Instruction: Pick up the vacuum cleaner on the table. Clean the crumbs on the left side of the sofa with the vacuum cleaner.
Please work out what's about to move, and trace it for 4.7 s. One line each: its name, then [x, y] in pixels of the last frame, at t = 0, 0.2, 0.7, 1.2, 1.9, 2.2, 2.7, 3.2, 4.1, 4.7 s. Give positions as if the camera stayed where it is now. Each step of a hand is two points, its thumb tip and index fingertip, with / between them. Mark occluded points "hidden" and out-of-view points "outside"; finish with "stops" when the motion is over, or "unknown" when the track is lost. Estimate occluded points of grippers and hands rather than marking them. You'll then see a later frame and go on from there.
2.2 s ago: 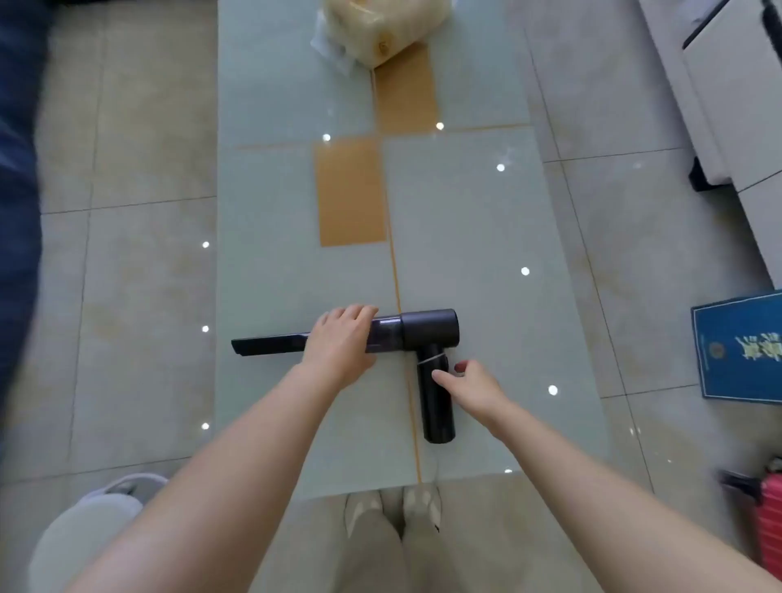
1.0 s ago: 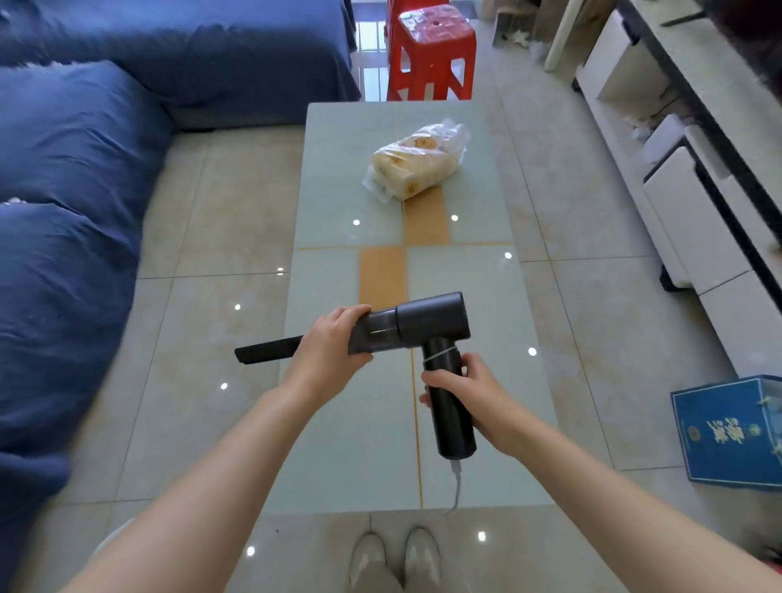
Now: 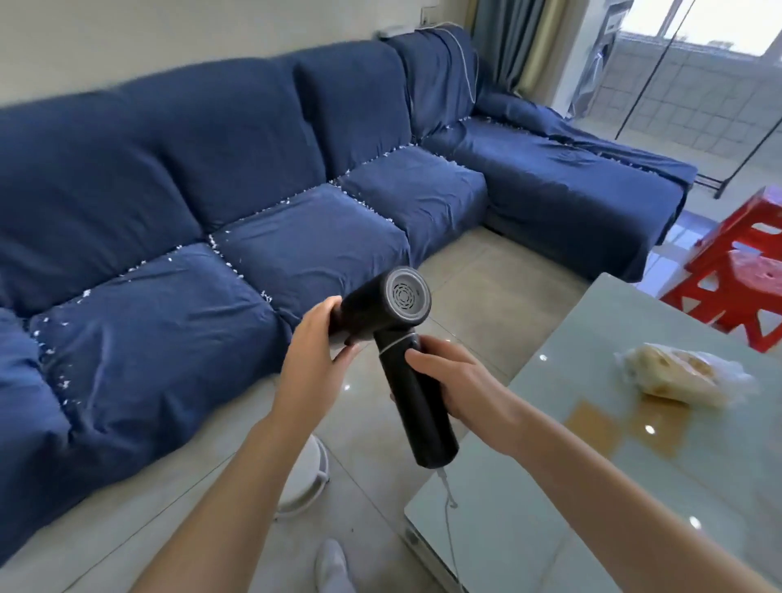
black handheld vacuum cleaner: [373, 311] [291, 276] [198, 216] [221, 171] [179, 159] [122, 174] [56, 213] [56, 281] [68, 317] [59, 324]
left hand: [356, 343]/[348, 304] [283, 312]/[276, 272] [198, 249]/[186, 219] [219, 199]/[203, 177] [179, 193]/[149, 172] [126, 204]/[85, 187] [76, 274]/[54, 279] [92, 334]/[76, 343] [125, 378]/[107, 386] [108, 379]/[98, 384]
right hand: [396, 359]/[387, 352] [318, 309]/[305, 306] [228, 233]/[211, 234] [251, 179]/[240, 182] [190, 161]/[199, 164] [133, 175]/[142, 181] [69, 217]/[82, 224] [72, 281]/[81, 282] [90, 318]/[93, 309] [77, 322]/[84, 322]

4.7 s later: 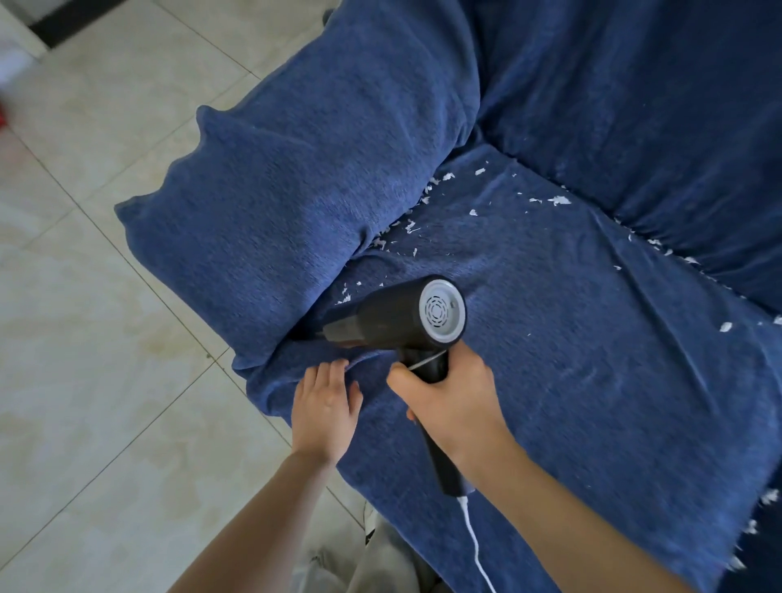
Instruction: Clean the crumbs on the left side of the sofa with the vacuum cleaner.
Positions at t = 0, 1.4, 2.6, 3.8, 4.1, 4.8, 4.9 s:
black handheld vacuum cleaner: [391, 317] [570, 314] [497, 259] [458, 243] [536, 235] [563, 244] [575, 255]
left hand: [352, 385]/[343, 368] [396, 376]/[380, 343] [409, 363]/[411, 329] [413, 361]/[412, 332] [400, 313]/[397, 286] [408, 307]/[404, 281] [410, 317]/[406, 278]
right hand: [396, 370]/[414, 369] [564, 365]/[575, 390] [491, 306]/[506, 326] [452, 286]/[469, 297] [527, 274]/[525, 304] [538, 284]/[543, 304] [552, 296]/[555, 316]

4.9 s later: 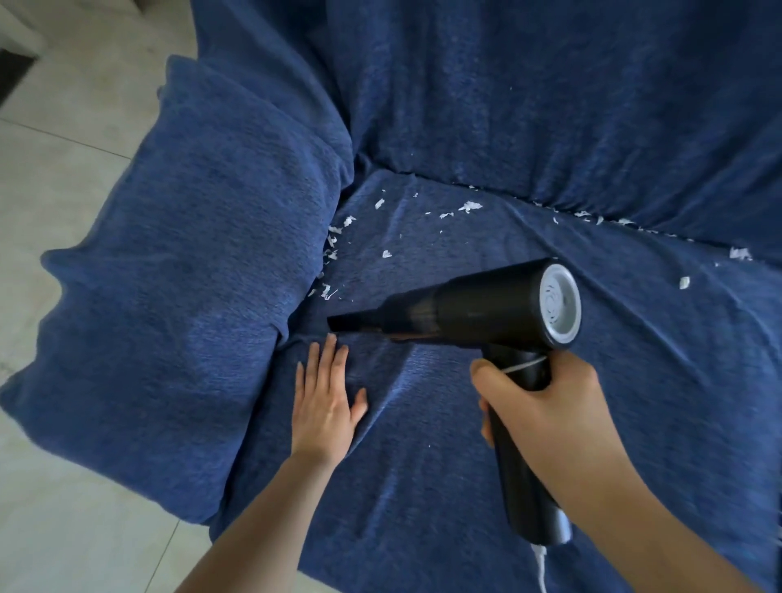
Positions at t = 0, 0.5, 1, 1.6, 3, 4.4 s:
black handheld vacuum cleaner: [484, 309] [485, 289] [430, 277] [553, 299] [458, 240] [506, 191]
left hand: [360, 391]/[341, 350] [360, 384]/[345, 356] [372, 360]/[357, 320] [374, 362]/[355, 323] [401, 309]/[382, 284] [406, 297]/[381, 257]
right hand: [474, 370]/[487, 390] [473, 341]/[483, 358] [418, 322]/[439, 335] [549, 358]/[552, 374] [448, 283]/[464, 296] [482, 233]/[490, 255]

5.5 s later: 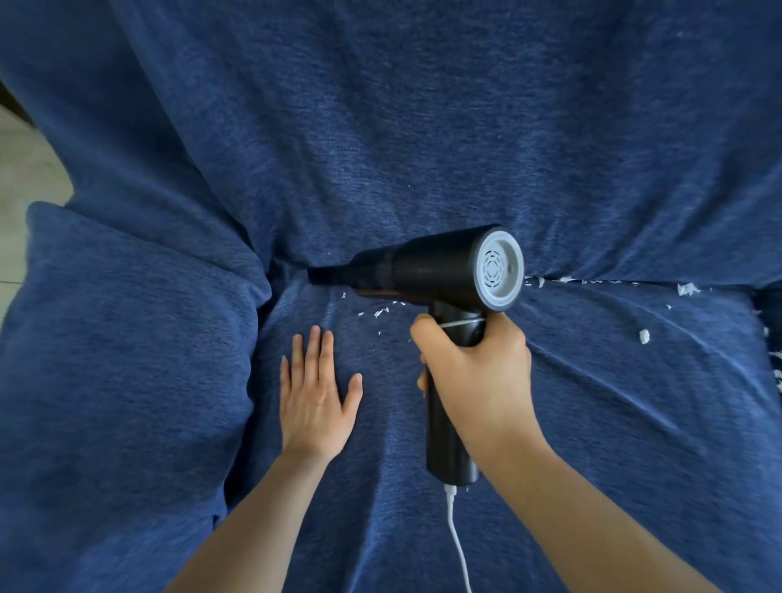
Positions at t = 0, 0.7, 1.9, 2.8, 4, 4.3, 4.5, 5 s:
black handheld vacuum cleaner: [434, 269] [498, 289] [577, 288] [564, 322] outside outside outside [773, 319]
left hand: [355, 372]/[323, 333] [365, 349]/[328, 313] [393, 346]/[356, 312] [394, 345]/[356, 311] [480, 362]/[433, 327] [498, 361]/[451, 325] [500, 358]/[455, 318] [529, 352]/[488, 305]
right hand: [415, 325]/[427, 343] [473, 343]/[482, 364] [556, 338]/[565, 364] [581, 377]/[617, 353] outside outside outside [746, 378]/[749, 412]

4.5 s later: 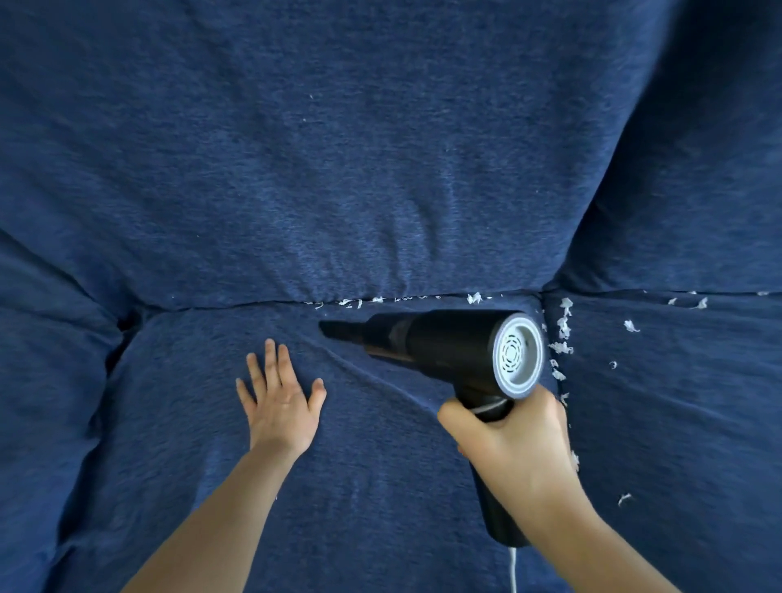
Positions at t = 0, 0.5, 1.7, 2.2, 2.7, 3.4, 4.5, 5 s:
black handheld vacuum cleaner: [452, 346] [426, 322] [427, 358] [402, 326] [462, 346] [527, 364] [480, 330] [548, 347]
left hand: [317, 376]/[278, 344] [341, 367]/[309, 329] [339, 377]/[312, 341] [340, 377]/[315, 352] [355, 371]/[333, 327] [381, 385]/[363, 336] [387, 386]/[365, 375] [402, 401]/[388, 348]
right hand: [444, 412]/[470, 426] [404, 371]/[411, 399] [388, 383]/[387, 395] [368, 335]/[375, 352] [423, 372]/[421, 390] [483, 388]/[480, 408] [443, 353]/[436, 366] [502, 364]/[497, 385]

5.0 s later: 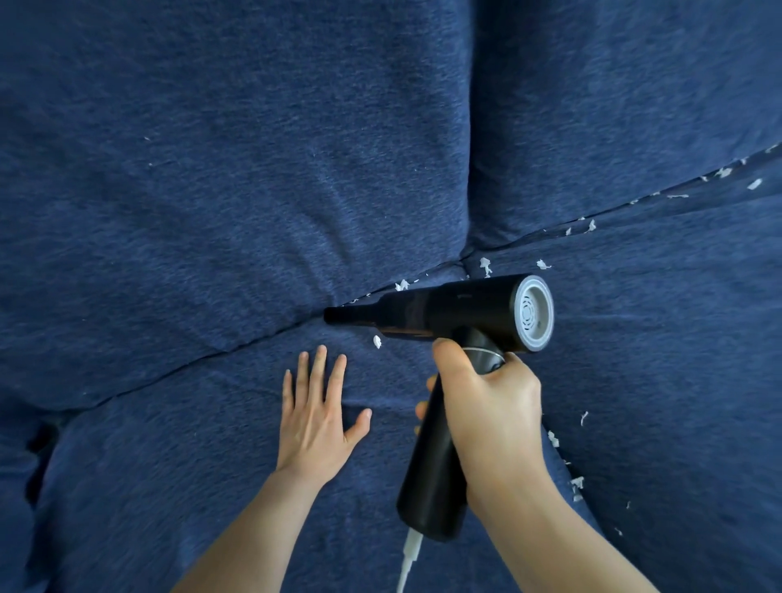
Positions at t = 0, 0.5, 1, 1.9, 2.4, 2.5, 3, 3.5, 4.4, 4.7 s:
black handheld vacuum cleaner: [464, 312] [527, 318] [612, 338] [559, 277] [519, 270] [521, 270] [513, 278] [613, 257] [641, 245] [723, 240]
left hand: [365, 408]/[336, 362] [369, 403]/[337, 364] [396, 386]/[352, 342] [426, 366]/[383, 329] [424, 353]/[387, 341] [424, 357]/[386, 341] [425, 358]/[384, 342] [425, 369]/[381, 341] [454, 344]/[423, 310] [456, 344]/[429, 304]
right hand: [429, 343]/[433, 364] [492, 360]/[496, 382] [570, 387]/[574, 411] [528, 314]/[531, 330] [488, 304]/[484, 324] [490, 306]/[485, 328] [483, 316]/[480, 336] [574, 287]/[578, 305] [611, 285]/[614, 302] [680, 287]/[692, 304]

